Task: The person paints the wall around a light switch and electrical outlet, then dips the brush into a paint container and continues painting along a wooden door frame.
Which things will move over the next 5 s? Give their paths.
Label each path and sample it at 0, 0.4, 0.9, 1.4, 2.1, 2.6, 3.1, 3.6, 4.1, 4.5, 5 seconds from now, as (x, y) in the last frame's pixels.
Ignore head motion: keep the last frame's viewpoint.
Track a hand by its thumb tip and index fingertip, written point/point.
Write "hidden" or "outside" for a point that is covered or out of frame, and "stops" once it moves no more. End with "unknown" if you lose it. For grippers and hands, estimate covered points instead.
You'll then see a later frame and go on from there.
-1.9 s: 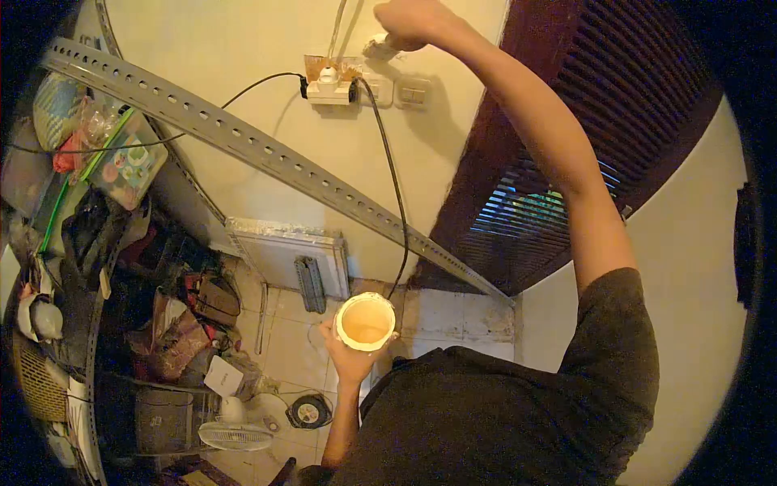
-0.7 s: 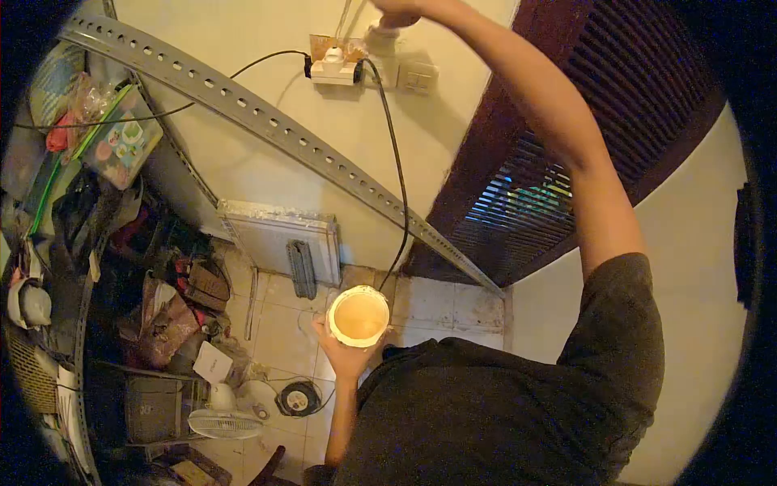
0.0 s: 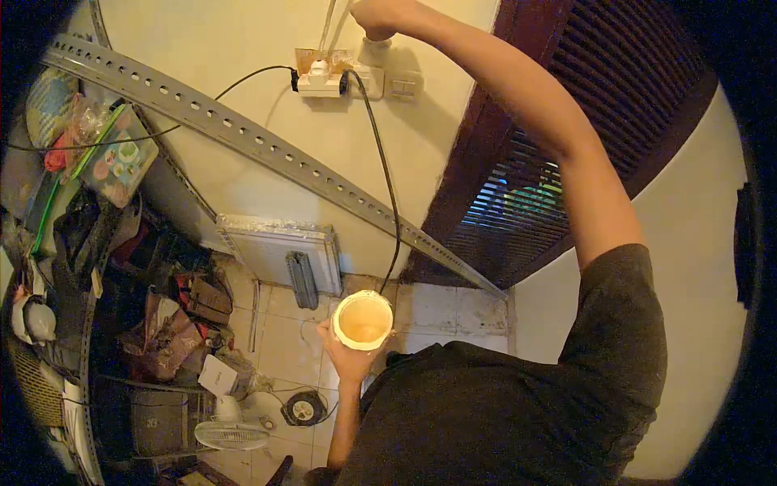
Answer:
round paint container: (363, 320) (365, 316) (359, 317) (367, 313) (363, 315) (348, 315) (346, 315) (341, 319) (340, 320) (340, 320) (333, 325)
paint brush: (376, 46) (388, 42) (402, 37) (398, 47) (379, 41) (293, 12) (296, 28) (299, 41) stops
left hand: (392, 336)/(355, 308) (394, 331)/(352, 305) (390, 329)/(346, 309) (397, 328)/(353, 303) (390, 331)/(345, 305) (378, 325)/(334, 309) (375, 328)/(333, 308) (370, 328)/(334, 311) unknown
right hand: (379, 34)/(378, 27) (387, 14)/(390, 13) (422, 32)/(426, 27) (410, 39)/(414, 35) (387, 59)/(392, 57) (295, 2)/outside (281, 66)/(274, 63) (286, 21)/(288, 20) unknown

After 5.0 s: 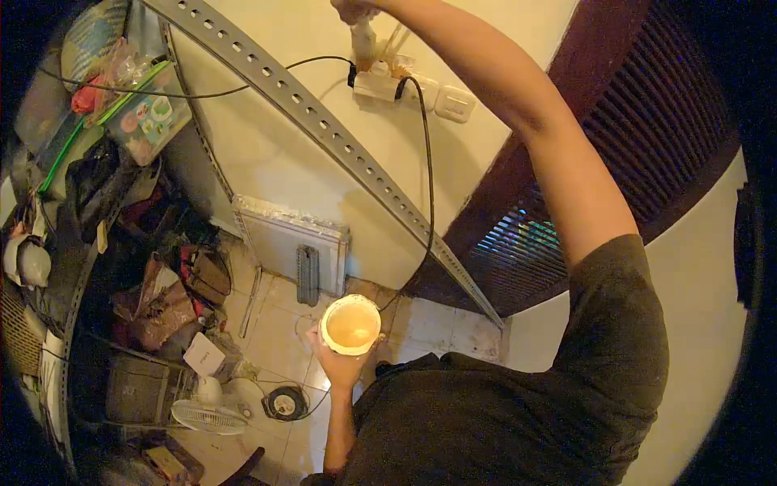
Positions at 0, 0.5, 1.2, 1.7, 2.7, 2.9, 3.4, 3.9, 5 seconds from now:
round paint container: (351, 324) (348, 329) (344, 337) (349, 340) (381, 319) (380, 311) (374, 298) (376, 293) (372, 304)
paint brush: (363, 36) (362, 35) (360, 33) (510, 117) (481, 199) (465, 192) (481, 145) (483, 116) (466, 92)

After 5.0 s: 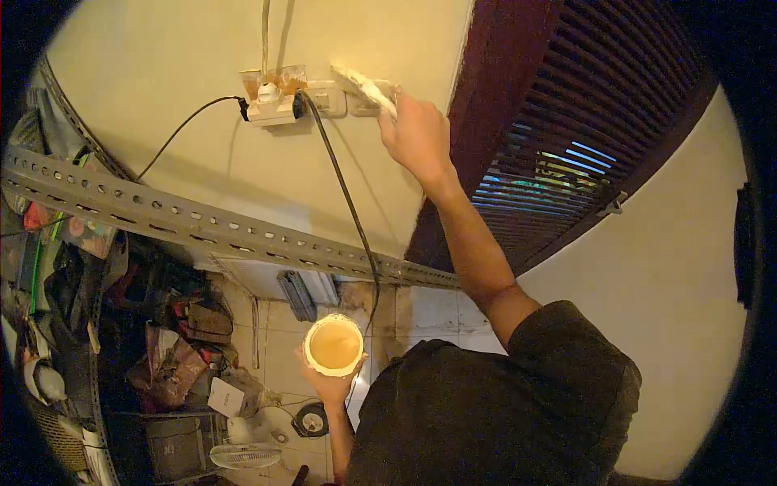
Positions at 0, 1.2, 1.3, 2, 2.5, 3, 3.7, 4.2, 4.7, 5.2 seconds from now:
round paint container: (334, 345) (344, 350) (344, 350) (342, 351) (340, 351) (340, 352) (343, 353) (343, 371) (347, 373) (346, 382)
paint brush: (368, 87) (343, 64) (353, 64) (347, 64) (329, 58) (340, 47) hidden hidden hidden (365, 55)
left hand: (364, 355)/(322, 335) (376, 360)/(328, 338) (375, 360)/(327, 338) (375, 362)/(329, 340) (373, 360)/(327, 340) (372, 362)/(327, 342) (375, 361)/(330, 341) (376, 379)/(327, 360) (378, 381)/(332, 362) (379, 391)/(331, 369)
right hand: (385, 111)/(393, 96) (384, 58)/(386, 50) (390, 59)/(393, 53) (365, 59)/(368, 52) (362, 48)/(360, 41) (358, 42)/(369, 20) outside (329, 88)/(327, 87) (341, 22)/(343, 21) (373, 91)/(374, 89)

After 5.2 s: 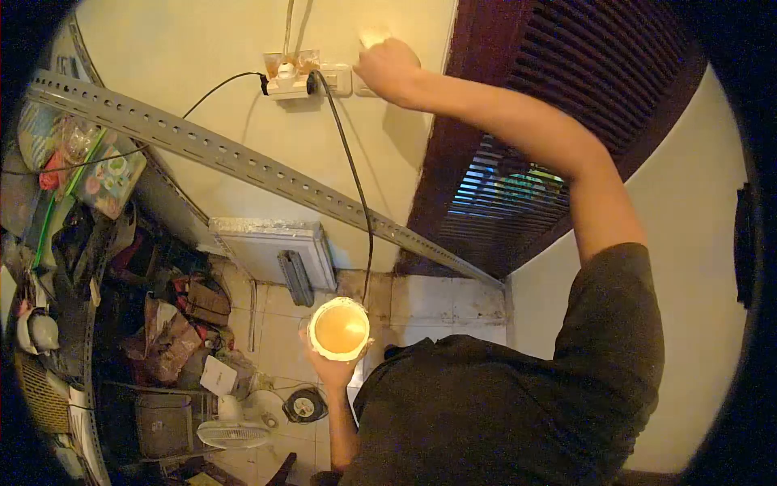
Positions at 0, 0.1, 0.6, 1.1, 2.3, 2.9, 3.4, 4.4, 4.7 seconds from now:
round paint container: (339, 328) (336, 337) (328, 356) (344, 354) (363, 337) (474, 415) (558, 403) (557, 417) (564, 419)
paint brush: (370, 40) (383, 50) (452, 116) (433, 226) (503, 267) (543, 286) (592, 393) (561, 408) (566, 412)
left hand: (371, 340)/(326, 315) (369, 348)/(323, 324) (355, 367)/(314, 347) (375, 368)/(335, 342) (387, 350)/(357, 309) (484, 415)/(479, 388) (553, 407)/(574, 388) (551, 420)/(576, 403) (557, 424)/(581, 407)
right hand: (376, 68)/(377, 68) (379, 80)/(384, 77) (478, 127)/(488, 126) (450, 244)/(452, 258) (500, 301)/(504, 308) (541, 319)/(541, 325) (610, 399)/(616, 386) (566, 412)/(569, 404) (571, 417)/(573, 408)

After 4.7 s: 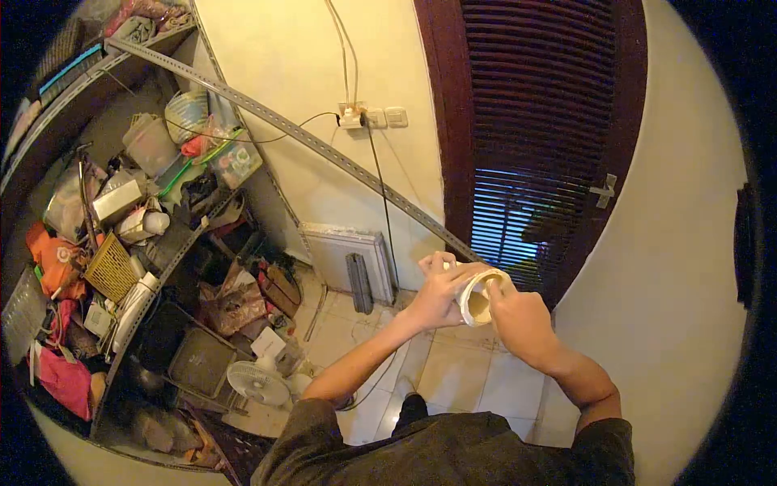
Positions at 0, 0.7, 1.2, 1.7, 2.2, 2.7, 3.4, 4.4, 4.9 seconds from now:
round paint container: (482, 296) (489, 297) (491, 306) (499, 308) (507, 313) (513, 318) (525, 319) (514, 322) (509, 313)
paint brush: (488, 294) (491, 295) (497, 303) (504, 307) (514, 312) (522, 319) (534, 315) (522, 323) (533, 311)
left hand: (483, 312)/(491, 274) (490, 315)/(499, 275) (491, 320)/(503, 284) (497, 324)/(508, 285) (504, 331)/(516, 291) (509, 337)/(522, 295) (522, 334)/(540, 296) (509, 340)/(527, 300) (507, 333)/(519, 293)
right hand: (498, 306)/(496, 293) (506, 304)/(501, 294) (507, 311)/(503, 302) (511, 314)/(512, 305) (519, 321)/(521, 313) (527, 325)/(530, 321) (538, 323)/(537, 314) (524, 330)/(522, 319) (555, 322)/(556, 319)

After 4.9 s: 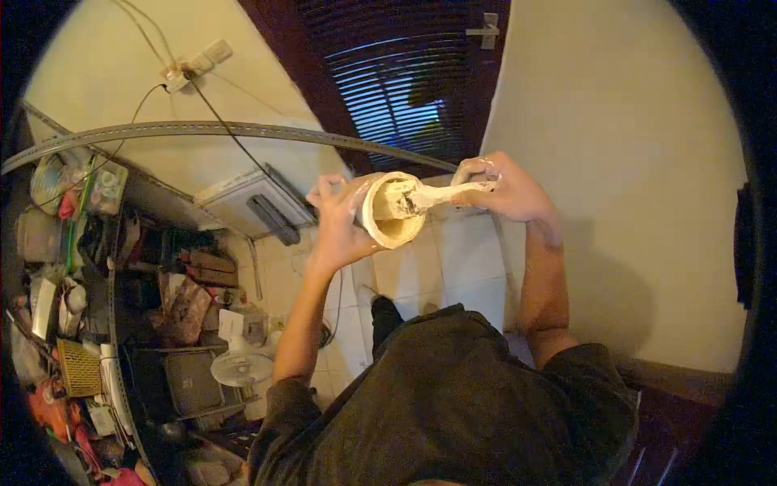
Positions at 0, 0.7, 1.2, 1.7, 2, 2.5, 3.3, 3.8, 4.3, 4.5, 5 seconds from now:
round paint container: (391, 210) (378, 216) (367, 221) (366, 224) (369, 222) (364, 226) (360, 236) (354, 239) (346, 242) (345, 243) (336, 247)
paint brush: (422, 197) (430, 208) (414, 206) (404, 208) (403, 211) (402, 210) (387, 129) (374, 131) (366, 109) (368, 91) (361, 143)
left hand: (401, 235)/(392, 182) (406, 248)/(378, 193) (393, 247)/(361, 200) (395, 246)/(353, 204) (396, 243)/(356, 206) (391, 244)/(356, 208) (380, 249)/(347, 226) (375, 257)/(343, 229) (368, 260)/(337, 230) (366, 262)/(335, 231) (357, 267)/(329, 234)
right hand: (458, 202)/(459, 197) (469, 209)/(473, 211) (454, 209)/(455, 211) (442, 208)/(443, 210) (441, 212)/(440, 211) (439, 213)/(439, 214) (402, 144)/(407, 148) (379, 145)/(387, 143) (373, 126)/(381, 119) (372, 117)/(383, 110) (369, 154)/(374, 150)

